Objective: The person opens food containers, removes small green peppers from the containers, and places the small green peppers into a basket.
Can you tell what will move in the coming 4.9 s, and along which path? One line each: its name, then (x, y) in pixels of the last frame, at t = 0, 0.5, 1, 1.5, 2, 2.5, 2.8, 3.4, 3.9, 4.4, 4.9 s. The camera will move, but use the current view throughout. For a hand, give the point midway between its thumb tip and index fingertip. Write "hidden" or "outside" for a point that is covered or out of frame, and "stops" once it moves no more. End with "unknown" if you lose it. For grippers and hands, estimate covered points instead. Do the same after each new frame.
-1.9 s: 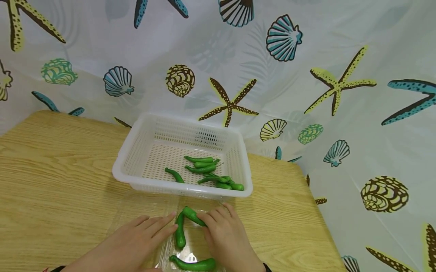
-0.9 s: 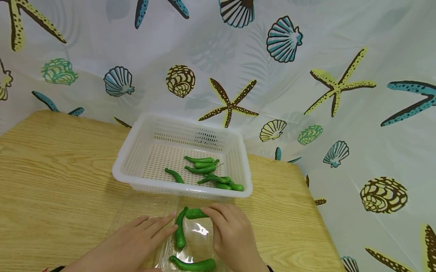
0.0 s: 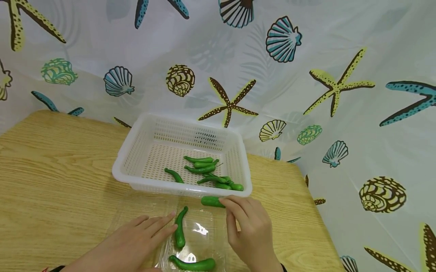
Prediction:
small green pepper: (213, 202) (222, 195) (232, 185) (232, 183) (231, 184) (230, 182) (231, 181) (189, 176) stops
right hand: (225, 199) (231, 195) (238, 192) (238, 189) (239, 189) (236, 189) (236, 189) (235, 190) (226, 196) (216, 204) (208, 214)

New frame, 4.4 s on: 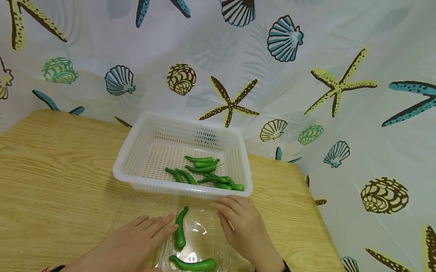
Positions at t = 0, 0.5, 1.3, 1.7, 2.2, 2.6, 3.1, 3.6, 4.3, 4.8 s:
right hand: (216, 204) (208, 214) (200, 233) (199, 239) (197, 253) (198, 255) stops

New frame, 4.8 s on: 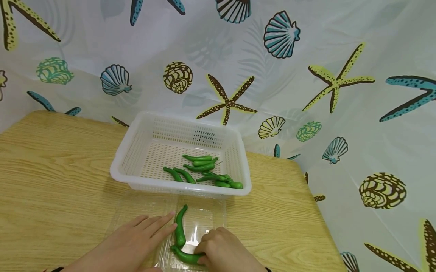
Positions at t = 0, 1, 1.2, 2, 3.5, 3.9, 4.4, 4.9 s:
small curved green pepper: (191, 258) (191, 252) (192, 251) (197, 244) (202, 206) (200, 200) (208, 184) (216, 181)
right hand: (199, 254) (202, 243) (201, 243) (199, 239) (210, 208) (208, 200) (216, 186) (220, 184)

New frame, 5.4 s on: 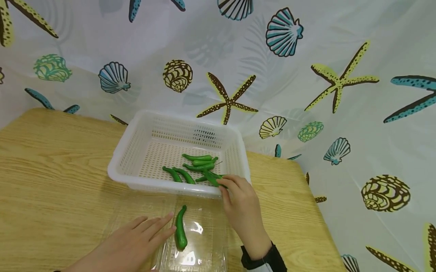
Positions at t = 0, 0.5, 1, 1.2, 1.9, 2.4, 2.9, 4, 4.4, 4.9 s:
small curved green pepper: (215, 181) (199, 183) stops
small green pepper: (180, 229) (180, 229) (180, 229) (180, 229) (180, 229) (179, 229) (181, 232) (194, 222) (203, 206) (216, 183)
right hand: (219, 183) (219, 181) (212, 186) (206, 193) (189, 221) (185, 233) (186, 228) (198, 219) (206, 202) (223, 183)

